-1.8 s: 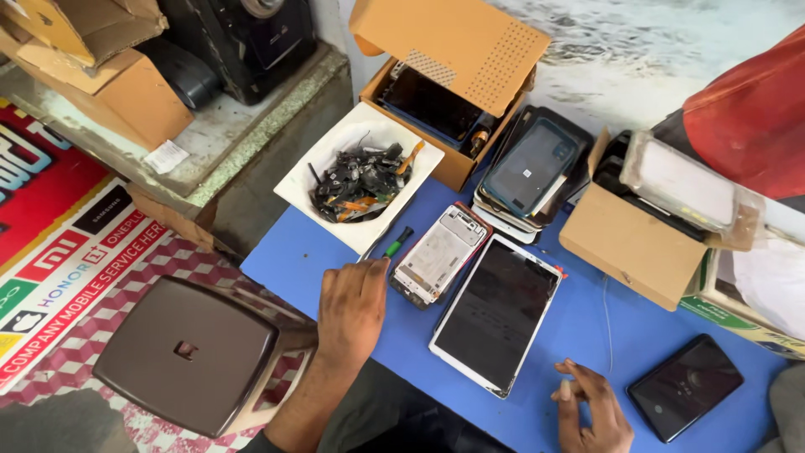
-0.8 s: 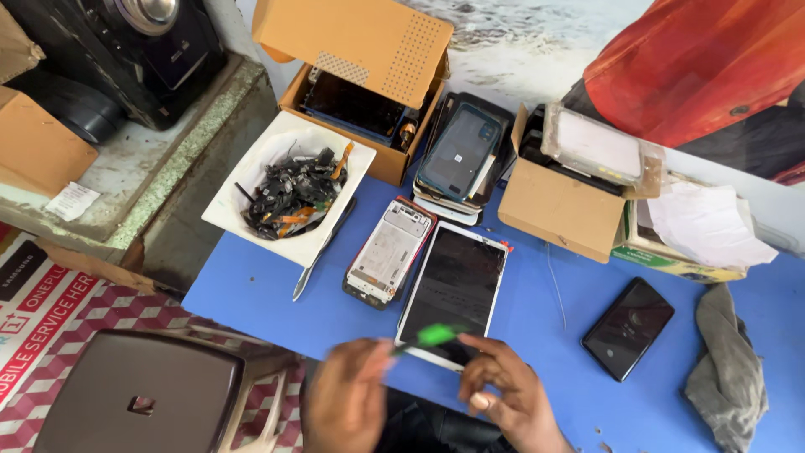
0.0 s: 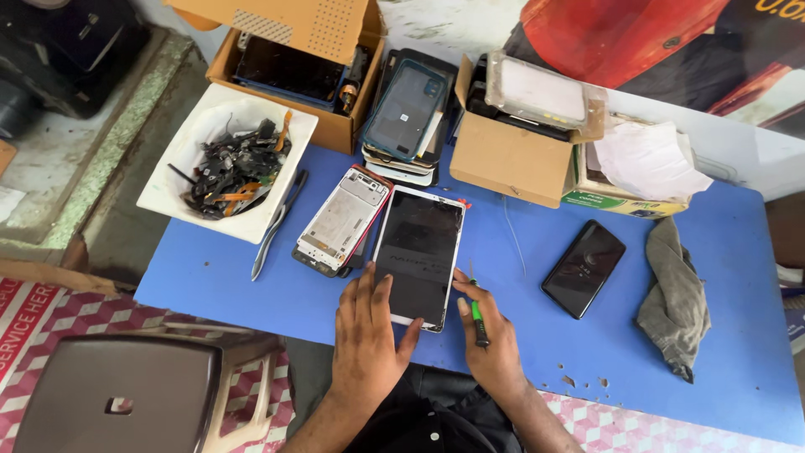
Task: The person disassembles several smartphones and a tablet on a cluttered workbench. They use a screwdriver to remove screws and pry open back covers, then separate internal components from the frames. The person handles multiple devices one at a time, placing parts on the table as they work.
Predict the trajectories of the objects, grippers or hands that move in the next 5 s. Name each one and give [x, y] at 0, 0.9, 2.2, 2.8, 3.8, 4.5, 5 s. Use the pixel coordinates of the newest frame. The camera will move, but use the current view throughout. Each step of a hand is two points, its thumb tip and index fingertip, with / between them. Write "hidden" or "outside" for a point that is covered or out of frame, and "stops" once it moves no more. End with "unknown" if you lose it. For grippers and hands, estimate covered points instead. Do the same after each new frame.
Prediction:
green and black screwdriver: [477, 311] [489, 304] [549, 329] [600, 277] [609, 341] [520, 279] [480, 264]
white-bezel tablet: [418, 259] [433, 265] [475, 288] [481, 287] [478, 281] stops
black smartphone: [584, 268] [584, 268] [584, 268] [589, 269] [559, 312] [287, 439] [390, 355]
left hand: [416, 322]/[384, 277] [436, 335]/[391, 279] [461, 374]/[450, 298] [458, 341]/[445, 290] [514, 384]/[488, 297] [313, 445]/[290, 400] [389, 387]/[371, 309]
right hand: [460, 305]/[458, 284] [460, 303]/[476, 293] [531, 323]/[533, 310] [533, 272]/[581, 276] [559, 357]/[582, 331] [473, 312]/[501, 262] [470, 279]/[467, 244]

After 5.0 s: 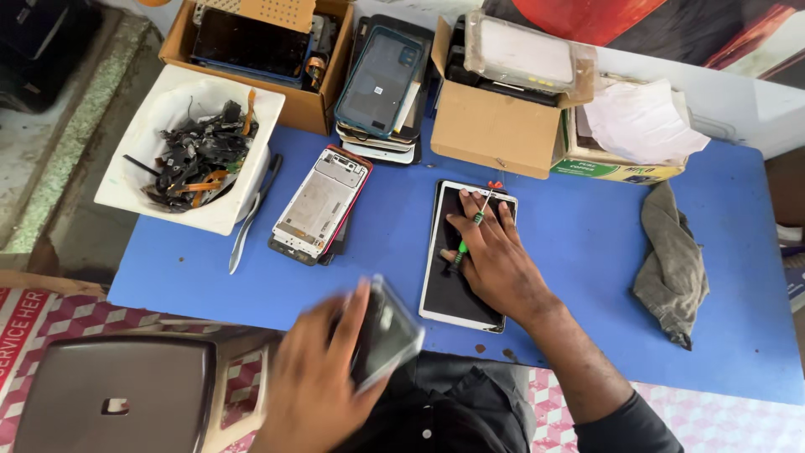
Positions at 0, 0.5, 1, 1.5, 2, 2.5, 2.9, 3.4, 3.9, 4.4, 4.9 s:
green and black screwdriver: [468, 238] [468, 236] [469, 239] [466, 240] [466, 241] [469, 240] [470, 240] [470, 242] [470, 243] [475, 240] [356, 426]
black smartphone: [375, 337] [402, 229] [402, 233] [401, 235] [401, 236] [400, 235] [399, 236] [399, 237] [399, 236] [336, 436] outside
left hand: [380, 369]/[356, 291] [430, 252]/[394, 186] [432, 253]/[405, 185] [433, 256]/[435, 191] [434, 255]/[431, 192] [436, 254]/[430, 191] [436, 255]/[430, 193] [435, 256]/[431, 194] [435, 257]/[431, 193] outside/[356, 391] outside/[288, 425]
right hand: [460, 254]/[456, 218] [453, 249]/[456, 216] [458, 251]/[457, 218] [459, 254]/[455, 217] [457, 252]/[454, 217] [461, 253]/[456, 219] [464, 254]/[457, 220] [465, 255]/[457, 221] [462, 252]/[457, 222] [460, 251]/[461, 219] outside/[341, 443]

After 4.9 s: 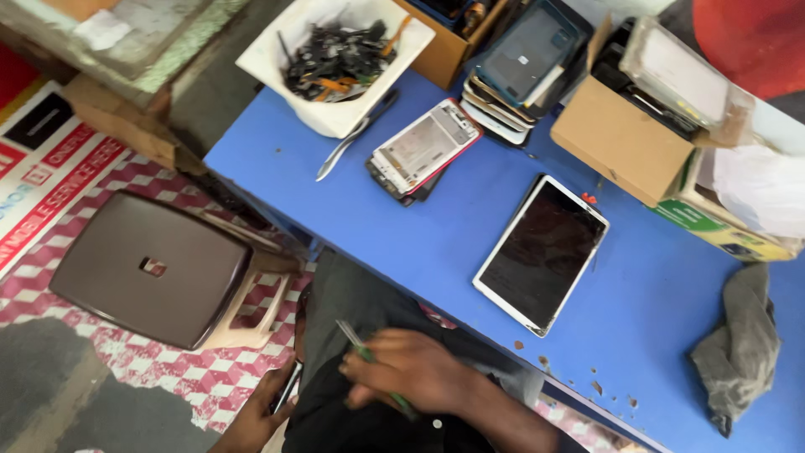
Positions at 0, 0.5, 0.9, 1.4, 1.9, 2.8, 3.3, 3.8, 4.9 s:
green and black screwdriver: [376, 369] [303, 373] [299, 391] [307, 393] [304, 386] [304, 376] [435, 345] [609, 361] [591, 363]
black smartphone: [286, 386] [284, 415] [283, 421] [284, 411] [287, 398] hidden hidden hidden hidden
left hand: [304, 398]/[295, 350] [296, 445]/[294, 380] [287, 451]/[298, 392] [303, 425]/[308, 394] [305, 411]/[313, 381] [312, 365]/[316, 317] [310, 339]/[324, 316] [337, 351]/[332, 306] [327, 332]/[342, 313]
right hand: [366, 397]/[357, 377] [307, 383]/[303, 372] [308, 391]/[297, 389] [312, 412]/[308, 409] [307, 396]/[301, 400] [306, 390]/[295, 395] [423, 378]/[408, 370] [568, 340]/[578, 321] [545, 361]/[565, 323]

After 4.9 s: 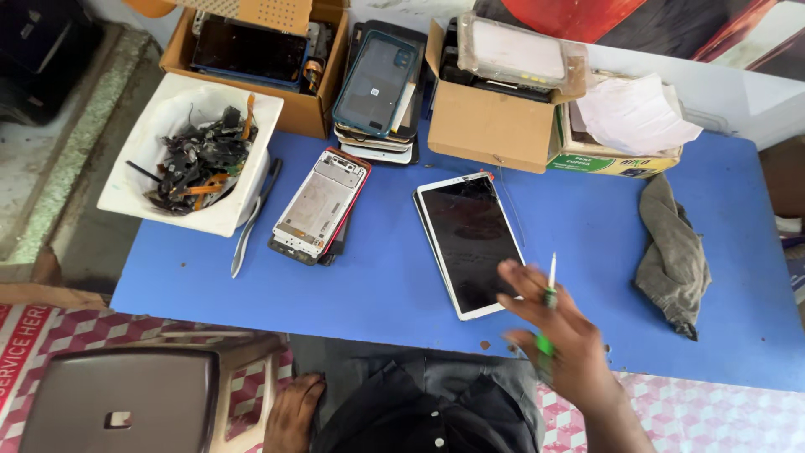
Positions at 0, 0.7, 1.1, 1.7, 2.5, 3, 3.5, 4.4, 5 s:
green and black screwdriver: [547, 330] hidden hidden [550, 244] [540, 238] [584, 261] [636, 263] [507, 271] [556, 254]
teal translucent phone case: [377, 83] [377, 83] [377, 83] [377, 79] [458, 187] [540, 228] [596, 248] [581, 240] [581, 240]
white phone mid-frame: [320, 204] [320, 204] [320, 204] [320, 204] [320, 204] [320, 204] [325, 198] [325, 207] [495, 244]
left hand: [315, 402]/[323, 377] [317, 407]/[330, 379] [372, 319]/[365, 297] [365, 135]/[367, 123] [449, 249]/[431, 247] [456, 282]/[449, 260] [347, 234]/[307, 203] [341, 250]/[305, 219] [438, 295]/[399, 236]
right hand: [509, 345]/[512, 303] [512, 435]/[475, 408] [489, 414]/[461, 394] [538, 231]/[524, 224] [512, 226]/[512, 205] [556, 244]/[568, 225] [612, 250]/[625, 235] [472, 264]/[475, 245] [519, 244]/[529, 242]

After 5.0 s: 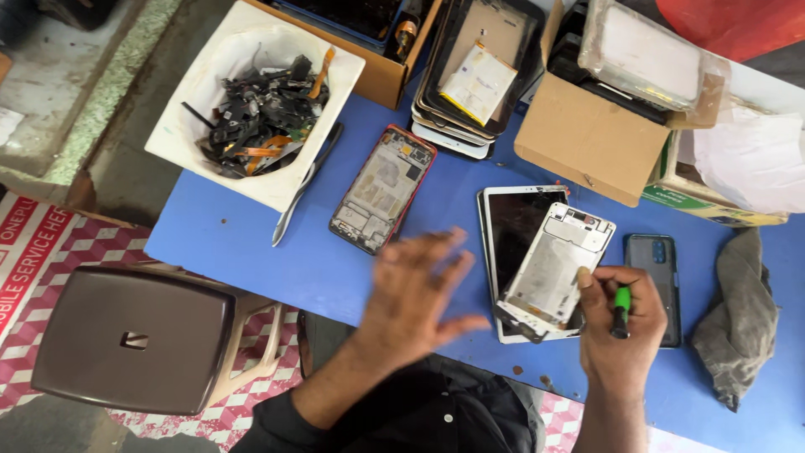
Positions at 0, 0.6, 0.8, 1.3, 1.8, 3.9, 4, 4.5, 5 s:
green and black screwdriver: [623, 299] [594, 282] [588, 285] [517, 311] [504, 297] hidden hidden hidden [676, 312]
white phone mid-frame: [556, 271] [542, 267] stops
red phone back cover: [386, 189] [386, 197] [375, 200] [423, 228] [481, 251] hidden hidden hidden [635, 264]
phone body with cracked black screen: [382, 190] [382, 197] [370, 200] [412, 224] [467, 248] [439, 184] [444, 190] [452, 198] [424, 216]
left hand: [488, 318]/[464, 249] [394, 236]/[349, 193] [383, 240]/[331, 198] [382, 275]/[400, 230] [461, 319]/[441, 230] [424, 244]/[433, 209] [425, 247]/[436, 213] [425, 249]/[438, 222] [381, 255]/[426, 244]
right hand: [582, 277]/[594, 277] [564, 269]/[582, 243] [557, 269]/[576, 247] [480, 293]/[496, 257] [465, 301]/[482, 251] unknown

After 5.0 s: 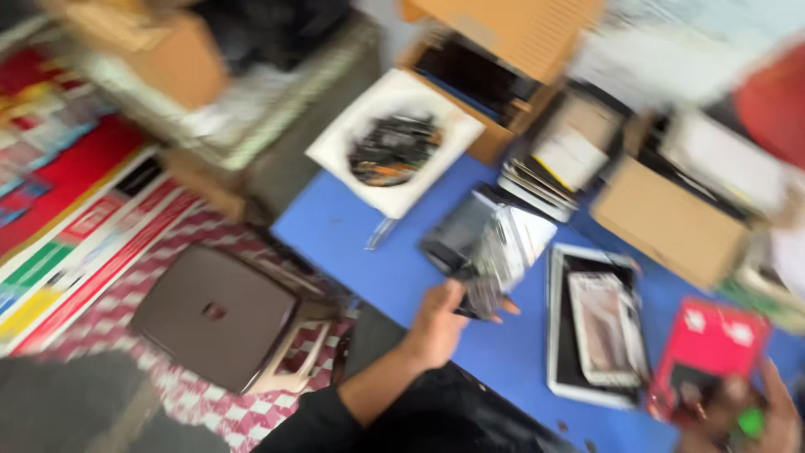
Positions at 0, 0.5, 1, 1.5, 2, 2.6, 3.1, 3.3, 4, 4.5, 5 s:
green and black screwdriver: [751, 422] [745, 408] [725, 400] [697, 392] [691, 392] [697, 396] [701, 395] [709, 397] [715, 417] [714, 433] [579, 392]
red phone back cover: [707, 359] [699, 360] [691, 350] [675, 343] [675, 340] [675, 340] [676, 342] [679, 342] [688, 345] stops
phone body with cracked black screen: [504, 258] [507, 245] [505, 256] [503, 258] [496, 261] [511, 271] [508, 267] [510, 265] [497, 272] [495, 273] [551, 323]
left hand: [459, 283]/[497, 287] [457, 257]/[512, 261] [450, 264]/[506, 276] [447, 267]/[501, 278] [441, 268]/[494, 291] [452, 275]/[503, 295] [453, 271]/[503, 291] [453, 270]/[502, 287] [447, 280]/[496, 290] [446, 286]/[494, 286] [526, 365]/[537, 324]
right hand: [745, 385]/[774, 375] [723, 375]/[740, 365] [716, 372]/[730, 358] [687, 370]/[696, 349] [684, 374]/[689, 348] [689, 379]/[691, 352] [691, 375]/[692, 358] [699, 375]/[699, 359] [702, 385]/[700, 376] [699, 396]/[699, 387] [536, 390]/[582, 338]

